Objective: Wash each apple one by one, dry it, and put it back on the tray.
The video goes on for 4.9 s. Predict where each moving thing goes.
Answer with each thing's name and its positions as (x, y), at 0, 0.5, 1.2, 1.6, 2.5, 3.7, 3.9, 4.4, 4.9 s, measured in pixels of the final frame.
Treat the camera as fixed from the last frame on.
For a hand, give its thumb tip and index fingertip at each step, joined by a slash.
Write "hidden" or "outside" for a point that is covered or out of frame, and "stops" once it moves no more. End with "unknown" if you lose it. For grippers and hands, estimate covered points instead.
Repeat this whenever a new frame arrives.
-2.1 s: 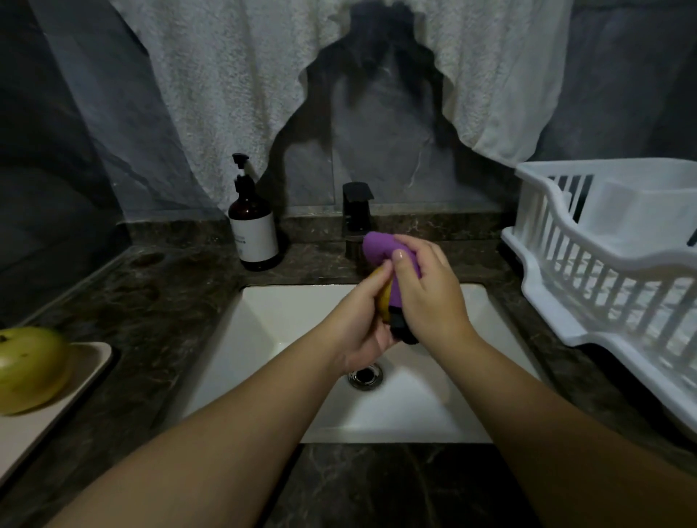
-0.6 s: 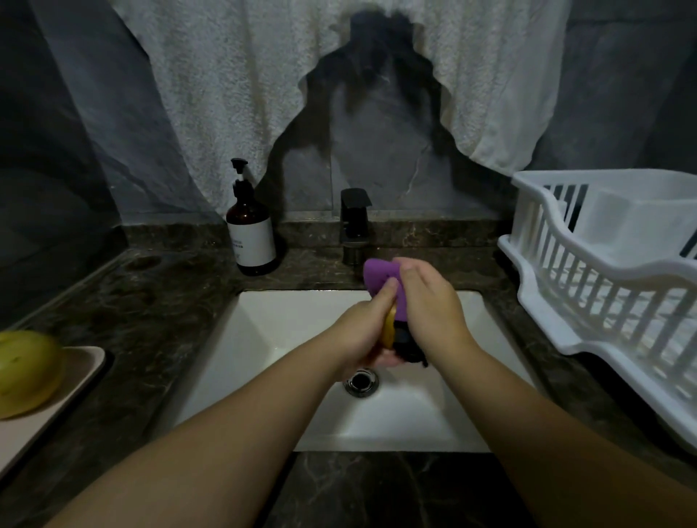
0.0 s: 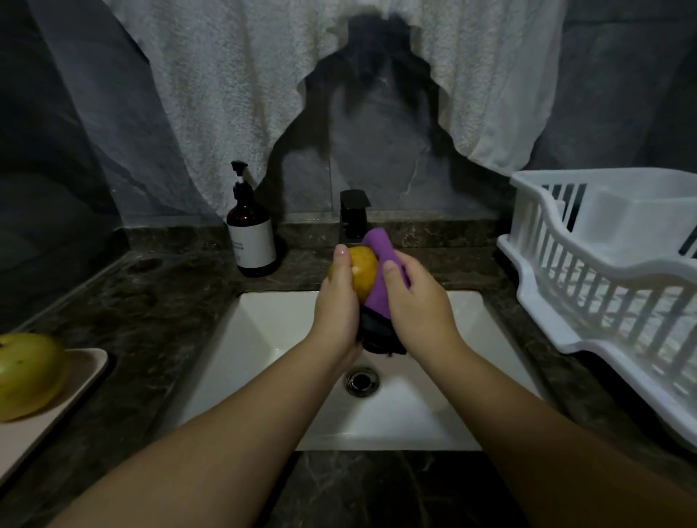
orange-yellow apple: (356, 272) (351, 280) (405, 234) (465, 218) (473, 195) (329, 300) (213, 311) outside outside
purple and black cloth: (381, 288) (379, 288) (436, 242) (522, 200) (527, 203) (527, 203) (527, 203) hidden hidden
left hand: (344, 249)/(364, 268) (351, 253)/(370, 270) (400, 206)/(441, 220) (469, 181)/(490, 197) (488, 162)/(468, 184) (262, 291)/(283, 307) (177, 302)/(212, 324) outside outside
right hand: (386, 260)/(387, 244) (374, 269)/(378, 242) (433, 219)/(447, 240) (512, 173)/(534, 162) (582, 155)/(580, 159) (298, 339)/(322, 265) (172, 371)/(220, 275) outside outside

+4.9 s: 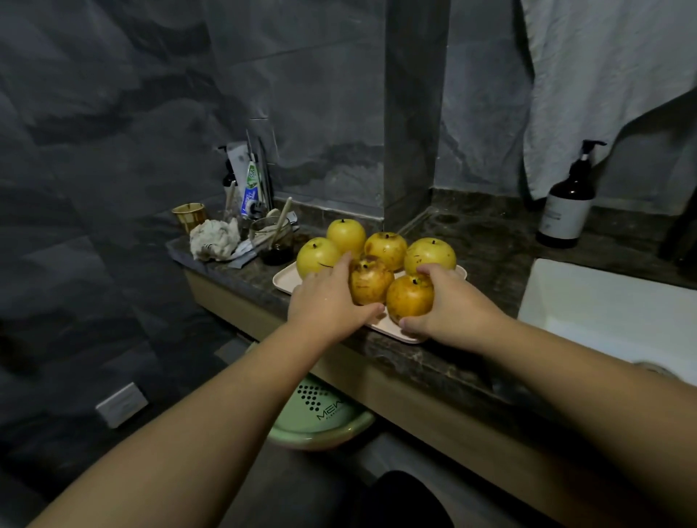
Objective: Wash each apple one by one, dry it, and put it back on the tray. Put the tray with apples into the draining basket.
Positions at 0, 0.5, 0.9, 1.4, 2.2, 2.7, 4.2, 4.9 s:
orange-yellow apple: (411, 298) (408, 296) (402, 294) (405, 296) (405, 296) (405, 296) (497, 269) outside
pale pink tray: (370, 299) (370, 299) (370, 299) (370, 299) (370, 299) (370, 289) (428, 271) outside
brown-mottled yellow apple: (370, 281) (366, 277) (359, 277) (357, 278) (357, 278) (357, 278) (428, 259) outside
left hand: (384, 307)/(347, 249) (377, 295)/(343, 254) (370, 292)/(335, 254) (354, 275)/(321, 239) (333, 256)/(326, 223) (328, 209)/(328, 240) (383, 183)/(369, 215) (654, 87)/(612, 158)
right hand: (397, 322)/(416, 262) (393, 315)/(414, 260) (388, 312)/(409, 256) (426, 283)/(441, 239) (440, 269)/(455, 293) (443, 291)/(458, 311) (524, 275)/(525, 271) outside

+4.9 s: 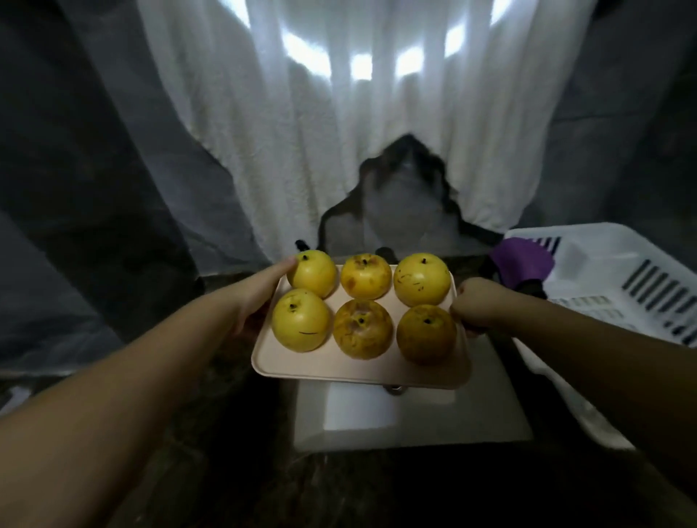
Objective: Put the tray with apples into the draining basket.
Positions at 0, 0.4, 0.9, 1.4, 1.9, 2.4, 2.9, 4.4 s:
orange-yellow apple: (426, 334) (552, 324) (667, 344) (673, 357) (676, 370) (658, 382) (659, 388) (650, 389)
pale pink tray: (363, 327) (475, 302) (585, 304) (605, 311) (620, 320) (622, 338) (621, 341) (615, 349)
brown-mottled yellow apple: (363, 329) (480, 305) (593, 296) (611, 299) (627, 304) (620, 313) (617, 319) (612, 324)
left hand: (301, 256)/(303, 293) (416, 224)/(417, 274) unknown
right hand: (454, 314)/(455, 315) (589, 309)/(596, 311) outside outside outside outside outside outside

